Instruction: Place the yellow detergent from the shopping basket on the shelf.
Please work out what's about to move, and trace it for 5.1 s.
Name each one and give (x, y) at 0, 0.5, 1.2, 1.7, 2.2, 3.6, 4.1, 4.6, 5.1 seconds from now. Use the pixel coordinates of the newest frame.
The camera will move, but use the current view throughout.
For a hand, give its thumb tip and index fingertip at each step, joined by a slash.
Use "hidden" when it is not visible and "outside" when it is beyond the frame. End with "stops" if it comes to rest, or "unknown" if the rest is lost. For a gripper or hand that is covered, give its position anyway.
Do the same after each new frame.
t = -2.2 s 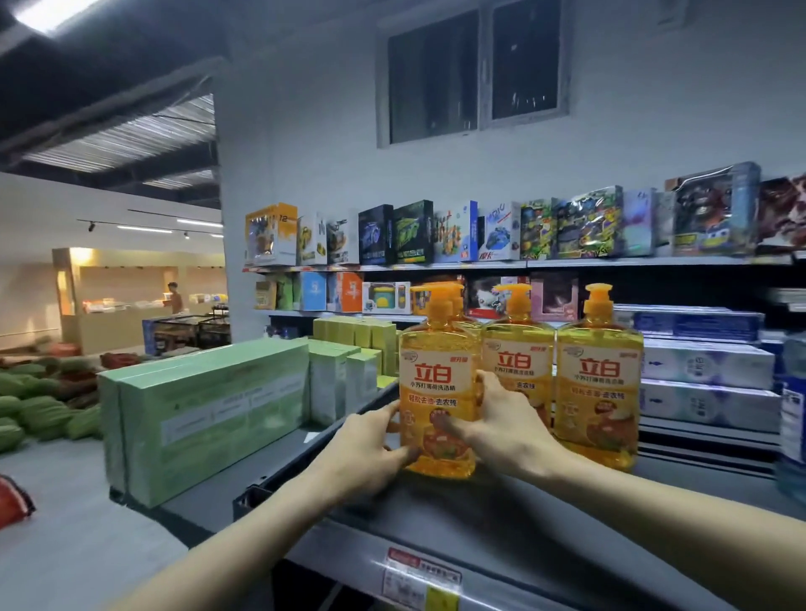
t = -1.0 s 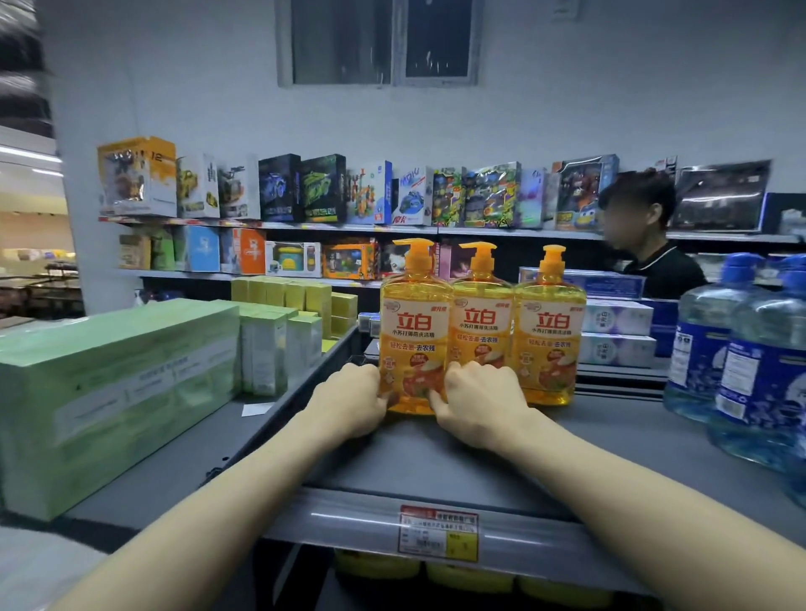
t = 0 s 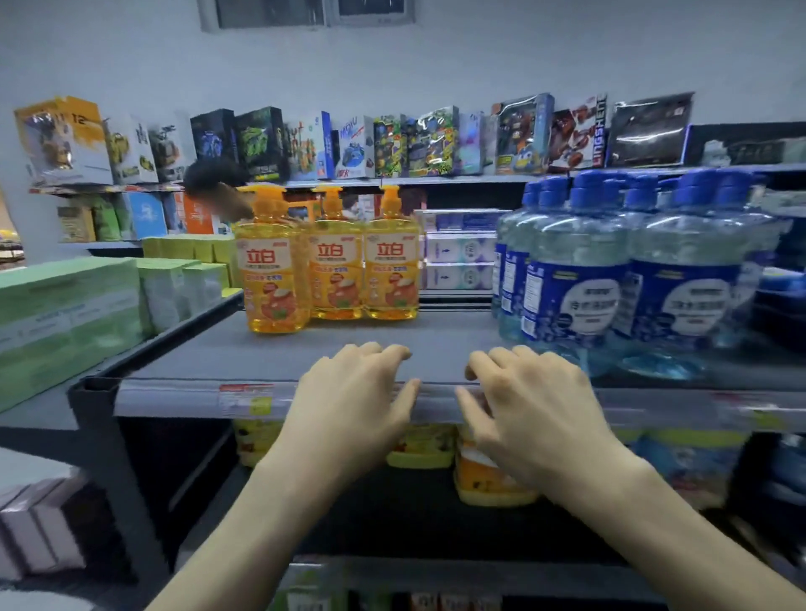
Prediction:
left hand: (424, 368)/(415, 330) outside outside unknown
right hand: (461, 391)/(485, 396) outside unknown

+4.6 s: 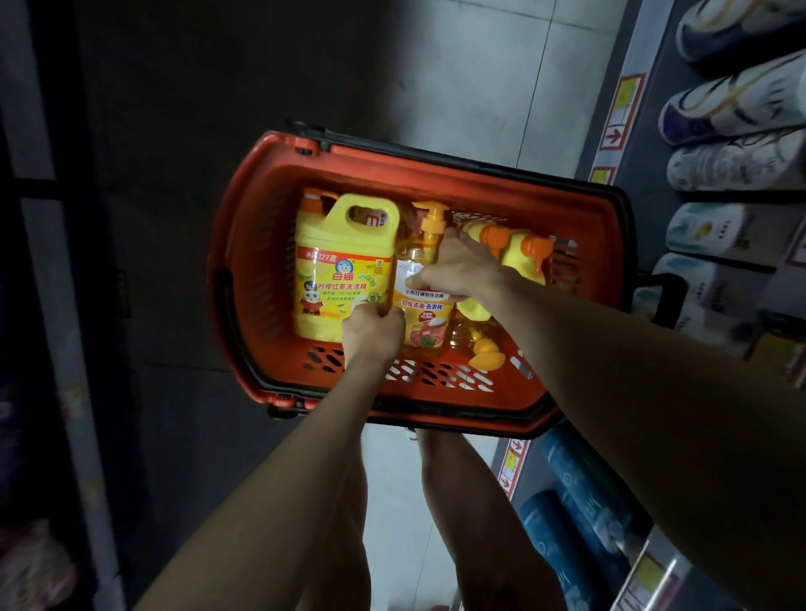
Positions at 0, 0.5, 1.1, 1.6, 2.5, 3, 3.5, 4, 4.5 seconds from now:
orange dish soap pump bottle: (424, 285) (419, 290) (467, 333) hidden hidden hidden hidden hidden hidden
left hand: (390, 309)/(398, 323) (390, 304)/(391, 317) (420, 300)/(455, 314) unknown
right hand: (405, 282)/(440, 245) (400, 302)/(443, 247) (455, 360)/(486, 270) unknown

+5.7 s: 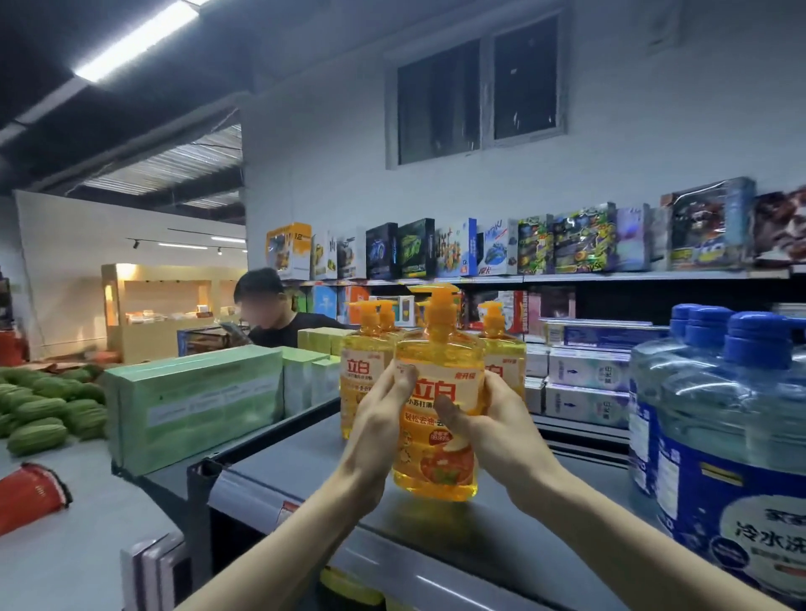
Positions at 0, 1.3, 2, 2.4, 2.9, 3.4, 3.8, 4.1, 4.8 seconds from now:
orange dish soap pump bottle: (438, 409) (420, 392) (421, 391) (419, 388) (414, 389) (416, 388) (416, 388) (416, 388) hidden
left hand: (408, 364)/(431, 357) (400, 457)/(404, 415) (399, 441)/(400, 409) (403, 442)/(403, 410) (398, 452)/(405, 433) (441, 503)/(431, 487) outside unknown
right hand: (433, 396)/(444, 371) (403, 384)/(440, 367) (425, 420)/(435, 421) (422, 417)/(429, 417) (398, 447)/(431, 425) (474, 513)/(500, 486) outside unknown

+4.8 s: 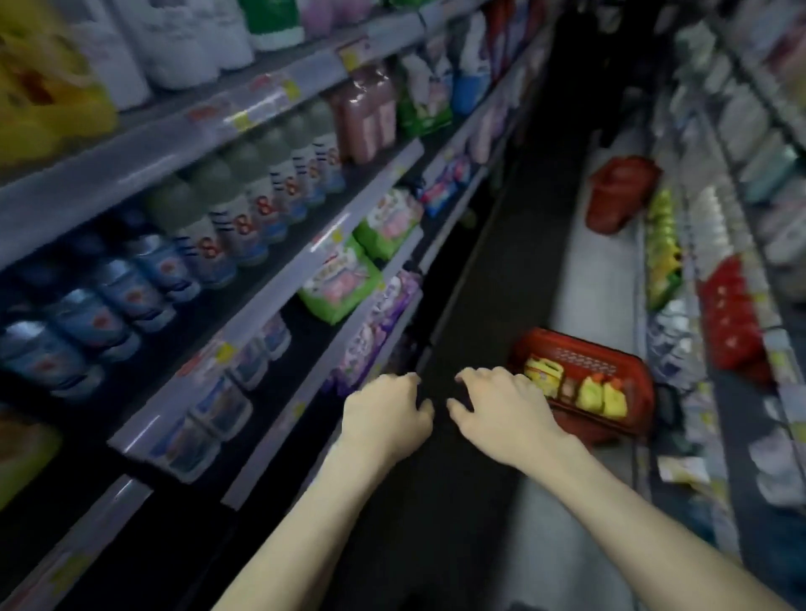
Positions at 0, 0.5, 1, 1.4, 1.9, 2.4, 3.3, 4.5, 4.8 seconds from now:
yellow detergent jug with orange pump: (543, 375) (543, 375) (543, 375) (543, 375) (543, 375) (543, 375) (544, 373) (566, 362) (587, 330)
left hand: (432, 395)/(422, 384) (546, 398)/(537, 389) (593, 361)/(583, 364) (563, 330)/(557, 334) (564, 317)/(557, 323) (556, 343)/(551, 349) (546, 374)/(529, 372) (563, 353)/(559, 355) (573, 319)/(574, 329)
right hand: (446, 397)/(458, 380) (566, 401)/(572, 400) (610, 370)/(615, 372) (582, 342)/(588, 347) (586, 336)/(590, 339) (588, 359)/(590, 363) (549, 381)/(557, 388) (568, 364)/(574, 380) (593, 324)/(596, 343)

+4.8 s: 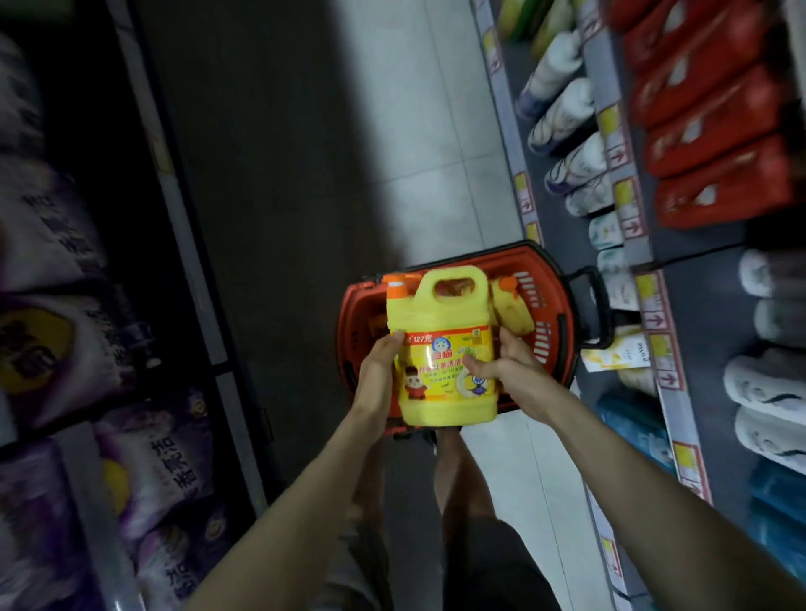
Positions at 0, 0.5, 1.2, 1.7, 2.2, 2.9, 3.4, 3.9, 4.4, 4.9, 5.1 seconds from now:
yellow detergent jug with orange pump: (442, 349) (421, 315) hidden hidden hidden hidden hidden hidden hidden hidden hidden
left hand: (405, 336)/(415, 338) (347, 264)/(384, 281) unknown
right hand: (452, 362)/(465, 332) (453, 312)/(488, 276) unknown

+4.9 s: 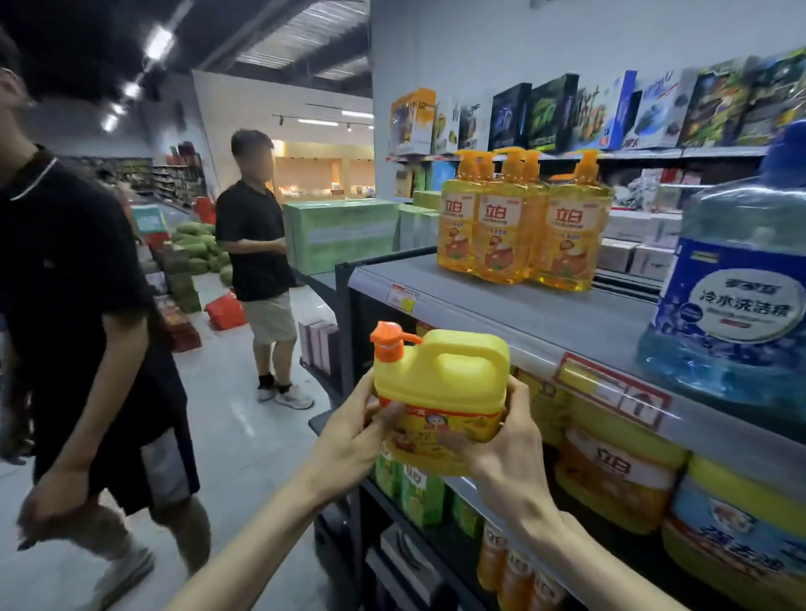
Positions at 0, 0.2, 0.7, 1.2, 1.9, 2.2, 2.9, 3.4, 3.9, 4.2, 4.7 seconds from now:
yellow detergent jug with orange pump: (440, 401) (435, 397) (441, 390) (435, 382) (440, 384) (433, 374) (420, 351) stops
left hand: (403, 400)/(404, 367) (395, 400)/(397, 365) (403, 381)/(411, 361) (408, 363)/(417, 352) (390, 408)/(410, 376) (393, 395)/(409, 367) (393, 359)/(405, 343) (398, 365)/(402, 342) (399, 394)/(409, 383) (420, 415)/(431, 409) (542, 609)/(518, 607)
right hand: (432, 426)/(486, 369) (423, 418)/(466, 374) (424, 405)/(474, 379) (419, 386)/(464, 370) (436, 414)/(457, 412) (426, 396)/(444, 395) (416, 367)/(435, 369) (418, 368)/(437, 369) (417, 391)/(433, 380) (442, 432)/(464, 423) outside

